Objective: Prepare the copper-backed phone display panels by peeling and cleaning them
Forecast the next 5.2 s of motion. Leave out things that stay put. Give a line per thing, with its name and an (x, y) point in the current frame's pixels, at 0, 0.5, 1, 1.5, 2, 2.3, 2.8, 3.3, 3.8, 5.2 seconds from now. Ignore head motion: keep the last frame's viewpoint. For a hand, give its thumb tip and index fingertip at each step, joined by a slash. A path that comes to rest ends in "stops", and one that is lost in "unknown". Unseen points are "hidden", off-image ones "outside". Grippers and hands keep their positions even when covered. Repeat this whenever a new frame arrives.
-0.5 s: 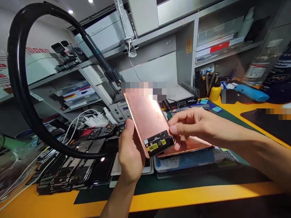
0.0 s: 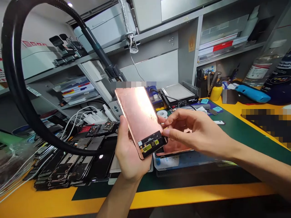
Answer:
copper-backed display panel with yellow-taped board: (140, 119) (131, 116) (132, 116) (131, 116) (130, 119) (129, 119) (130, 119) (133, 121) (132, 119) (141, 121)
left hand: (123, 115)/(153, 110) (122, 126)/(148, 114) (133, 134)/(147, 112) (131, 134)/(144, 111) (110, 122)/(142, 108) (109, 118)/(144, 112) (110, 118)/(144, 113) (115, 116)/(148, 113) (115, 116)/(149, 112) (125, 115)/(155, 113)
right hand: (163, 137)/(168, 133) (162, 149)/(159, 146) (164, 150)/(161, 152) (165, 149)/(164, 153) (165, 146)/(168, 145) (159, 148)/(165, 143) (159, 140)/(161, 148) (163, 143)/(169, 152) (163, 147)/(166, 144) (156, 149)/(164, 156)

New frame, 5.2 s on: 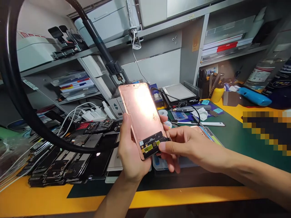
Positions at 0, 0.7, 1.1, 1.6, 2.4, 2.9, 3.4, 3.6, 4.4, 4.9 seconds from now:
copper-backed display panel with yellow-taped board: (143, 119) (162, 102) (168, 96) (167, 98) (167, 100) (166, 101) (158, 98) (155, 98) (154, 98) (154, 100)
left hand: (126, 113)/(158, 111) (155, 123)/(169, 118) (168, 129)/(168, 133) (162, 129)/(165, 136) (165, 127)/(166, 136) (165, 128)/(167, 132) (159, 125)/(161, 129) (160, 125)/(161, 127) (158, 121)/(161, 132) (152, 119)/(153, 138)
right hand: (157, 149)/(165, 156) (162, 142)/(162, 150) (168, 131)/(170, 144) (171, 132)/(172, 147) (175, 133)/(176, 148) (178, 133)/(178, 151) (177, 132)/(171, 143) (174, 126)/(172, 139) (169, 128)/(170, 136) (169, 127)/(172, 138)

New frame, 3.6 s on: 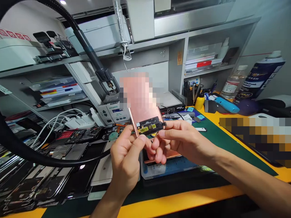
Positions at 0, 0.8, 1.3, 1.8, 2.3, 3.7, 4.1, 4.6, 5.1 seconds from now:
copper-backed display panel with yellow-taped board: (142, 108) (141, 108) (142, 110) (143, 111) (143, 109) (150, 136) (151, 144) (149, 149) (154, 160)
left hand: (147, 133)/(148, 135) (145, 129)/(148, 140) (139, 127)/(140, 147) (133, 131)/(136, 149) (140, 131)/(141, 147) (148, 131)/(147, 144) (149, 132)/(148, 142) (136, 129)/(130, 152) (142, 137)/(133, 160)
right hand: (158, 134)/(157, 147) (154, 136)/(156, 143) (154, 135)/(158, 145) (155, 136)/(156, 144) (153, 139)/(157, 146) (150, 143)/(156, 141) (153, 141)/(158, 142) (153, 133)/(162, 148) (157, 133)/(159, 131)

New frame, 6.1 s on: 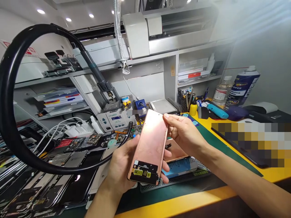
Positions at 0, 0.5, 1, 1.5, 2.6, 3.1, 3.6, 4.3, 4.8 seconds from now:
copper-backed display panel with yellow-taped board: (150, 145) (149, 146) (148, 144) (149, 128) (147, 129) (144, 133) (143, 130) (158, 122) (153, 124)
left hand: (140, 135)/(167, 143) (136, 135)/(165, 145) (137, 133)/(164, 143) (155, 136)/(137, 122) (138, 120)/(156, 121) (135, 124)/(146, 118) (132, 123)/(151, 121) (144, 116)/(162, 114) (141, 115)/(159, 115)
right hand: (163, 114)/(165, 127) (164, 114)/(166, 127) (158, 120)/(160, 128) (161, 121)/(160, 132) (170, 116)/(163, 109) (151, 143)/(143, 127) (157, 128)/(153, 111) (169, 129)/(167, 126) (161, 119)/(161, 127)

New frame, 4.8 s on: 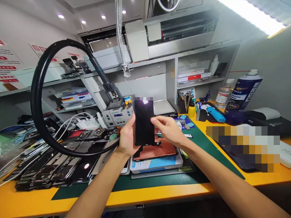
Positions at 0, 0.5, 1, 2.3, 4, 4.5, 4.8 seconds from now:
copper-backed display panel with yellow-taped board: (145, 122) (127, 116) (127, 118) (118, 145) hidden (75, 153) (75, 155)
left hand: (134, 114)/(150, 114) (119, 110)/(136, 110) (120, 111)/(135, 112) (123, 151)/(117, 143) unknown
right hand: (151, 118)/(152, 125) (154, 116)/(159, 124) (148, 125)/(151, 129) (151, 126)/(153, 130) (150, 128)/(152, 133) (151, 127)/(153, 132) (152, 127)/(153, 132)

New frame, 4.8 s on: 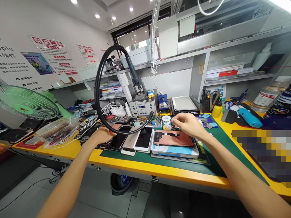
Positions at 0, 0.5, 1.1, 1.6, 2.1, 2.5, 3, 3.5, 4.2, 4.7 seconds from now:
copper-backed display panel with long flex cable: (173, 139) (173, 139) (172, 138) (168, 133) (167, 126) (164, 117) (170, 118) (162, 115) (164, 115) (160, 114)
left hand: (117, 131)/(114, 131) (153, 145)/(157, 136) (157, 143)/(162, 133) (155, 137)/(158, 121) (150, 133)/(153, 116) (160, 130)/(152, 115) (171, 126)/(175, 122) (168, 125)/(168, 116) (167, 131)/(171, 127) (164, 125)/(168, 129)
right hand: (172, 120)/(173, 125) (172, 115)/(178, 123) (175, 114)/(179, 121) (173, 119)/(178, 126) (182, 108)/(177, 110) (179, 112)/(172, 109) (176, 116)/(174, 113) (172, 117)/(174, 108) (164, 124)/(161, 120) (162, 132)/(155, 130)

